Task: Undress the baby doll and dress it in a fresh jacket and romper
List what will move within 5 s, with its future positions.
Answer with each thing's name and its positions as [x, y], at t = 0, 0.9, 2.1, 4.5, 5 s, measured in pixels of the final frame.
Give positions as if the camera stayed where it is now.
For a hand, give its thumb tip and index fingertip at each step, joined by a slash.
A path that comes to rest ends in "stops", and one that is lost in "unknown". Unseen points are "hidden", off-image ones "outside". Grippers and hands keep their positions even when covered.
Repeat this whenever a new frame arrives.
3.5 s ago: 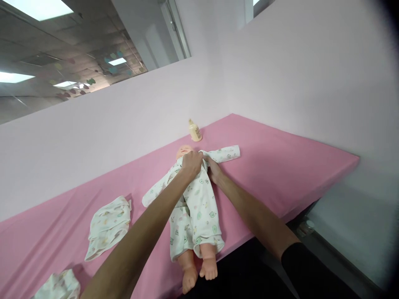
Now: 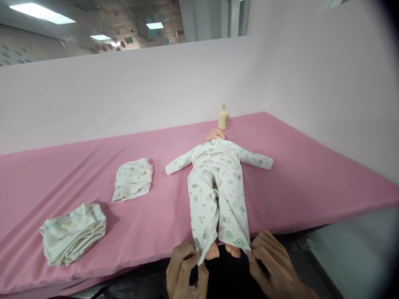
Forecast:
white patterned baby jacket: [216, 149] [216, 149] [211, 151] [206, 144] [206, 144]
left hand: [197, 258]/[203, 259] [197, 263]/[205, 252] [196, 170]/[197, 172] unknown
right hand: [253, 251]/[258, 270] [247, 278]/[248, 268] [219, 144]/[223, 148] [188, 160]/[186, 158] unknown

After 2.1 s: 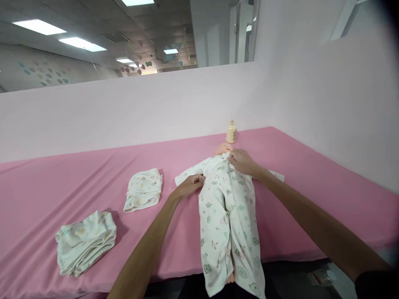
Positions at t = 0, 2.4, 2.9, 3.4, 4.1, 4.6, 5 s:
right hand: [229, 158]/[234, 162] [197, 172]/[196, 170] unknown

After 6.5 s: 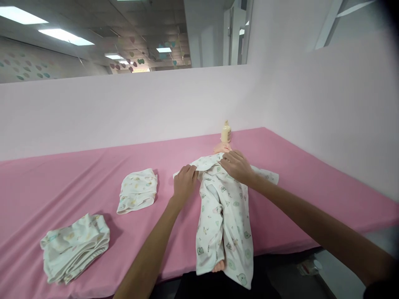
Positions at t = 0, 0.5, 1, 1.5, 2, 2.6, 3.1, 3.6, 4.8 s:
white patterned baby jacket: [215, 162] [230, 162] [229, 167] [227, 168] [225, 169] [223, 171] [223, 167] [217, 167] [221, 176]
left hand: [194, 171]/[196, 174] [211, 171]/[212, 173] [208, 181]/[212, 180] [197, 183]/[202, 183] [211, 183]/[211, 182] [220, 193]/[218, 198] [231, 190]/[230, 172] [231, 190]/[226, 175] unknown
right hand: [224, 161]/[224, 166] [243, 169]/[243, 161] [253, 194]/[253, 199] [260, 188]/[266, 197] [249, 188]/[247, 186] [231, 196]/[232, 204] [233, 160]/[232, 164] [222, 158]/[225, 157] [226, 156]/[226, 159]

